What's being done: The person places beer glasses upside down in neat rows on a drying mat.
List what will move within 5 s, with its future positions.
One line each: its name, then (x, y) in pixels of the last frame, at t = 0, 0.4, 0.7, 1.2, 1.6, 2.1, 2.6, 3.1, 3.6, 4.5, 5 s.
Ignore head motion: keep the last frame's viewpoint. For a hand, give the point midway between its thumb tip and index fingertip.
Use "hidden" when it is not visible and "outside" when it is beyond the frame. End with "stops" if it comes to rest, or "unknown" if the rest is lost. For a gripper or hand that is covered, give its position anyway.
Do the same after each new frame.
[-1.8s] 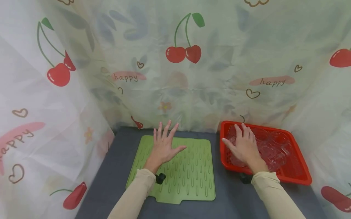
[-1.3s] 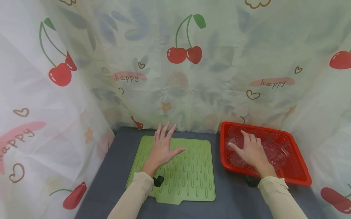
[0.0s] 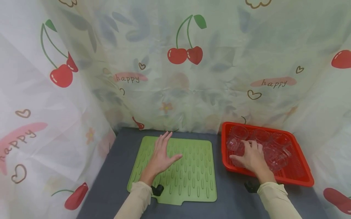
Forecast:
clear glass beer mug: (243, 155) (243, 155) (243, 155) (244, 155) (244, 154) (242, 153) (243, 150) (241, 142) (230, 138) (212, 140) (203, 144)
left hand: (177, 142) (177, 143) (177, 143) (177, 143) (176, 144) (176, 144) (177, 145) (177, 143) (181, 142) (184, 139) (187, 139)
right hand: (234, 149) (234, 150) (235, 149) (240, 147) (241, 146) (242, 145) (244, 141) (244, 135) (238, 133) (220, 136) (212, 139)

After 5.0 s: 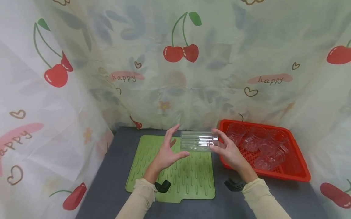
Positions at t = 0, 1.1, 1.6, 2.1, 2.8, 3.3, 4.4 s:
clear glass beer mug: (200, 142) (190, 146) (188, 148) (184, 145) (172, 139) (164, 134) (156, 136)
left hand: (184, 137) (183, 141) (183, 143) (179, 139) (171, 134) (165, 129) (159, 130)
right hand: (209, 137) (201, 141) (199, 144) (202, 144) (213, 143) (218, 142) (225, 139)

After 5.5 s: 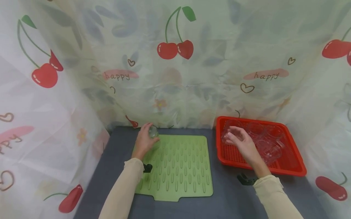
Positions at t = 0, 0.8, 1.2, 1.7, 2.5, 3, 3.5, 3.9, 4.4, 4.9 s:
left hand: (157, 129) (158, 129) (158, 128) (160, 128) (170, 139) (175, 147) (176, 149) unknown
right hand: (227, 130) (230, 127) (231, 126) (232, 126) (232, 123) (230, 123) (229, 123) (230, 125) stops

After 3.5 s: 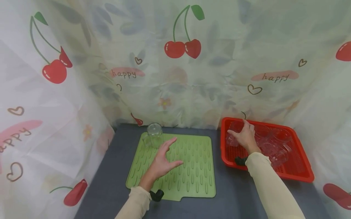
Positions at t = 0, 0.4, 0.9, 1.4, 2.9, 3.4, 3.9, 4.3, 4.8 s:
clear glass beer mug: (235, 134) (235, 134) (235, 134) (237, 134) (238, 129) (231, 128) (221, 131) (215, 131) (204, 137)
right hand: (234, 125) (235, 126) (236, 127) (236, 127) (241, 123) (239, 123) (231, 126) (225, 127) (216, 132)

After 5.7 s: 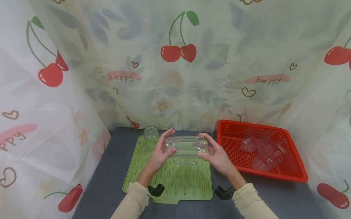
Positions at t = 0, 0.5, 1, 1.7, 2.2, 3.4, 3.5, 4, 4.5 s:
clear glass beer mug: (185, 146) (185, 146) (184, 147) (184, 149) (182, 150) (174, 150) (175, 150) (173, 146) (174, 143)
left hand: (175, 137) (175, 137) (176, 140) (178, 143) (178, 142) (176, 139) (177, 139) (178, 137) (178, 134)
right hand: (197, 143) (196, 143) (193, 144) (193, 148) (198, 149) (224, 136) (225, 135) (228, 135) (232, 135)

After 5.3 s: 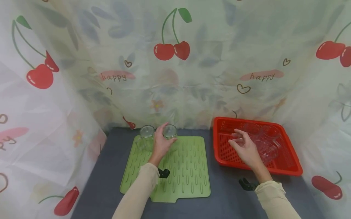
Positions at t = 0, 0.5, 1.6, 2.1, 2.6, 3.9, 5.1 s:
left hand: (173, 130) (173, 130) (173, 131) (173, 131) (171, 132) (168, 147) (167, 150)
right hand: (230, 134) (233, 133) (240, 131) (246, 130) (249, 133) (256, 140) (254, 145)

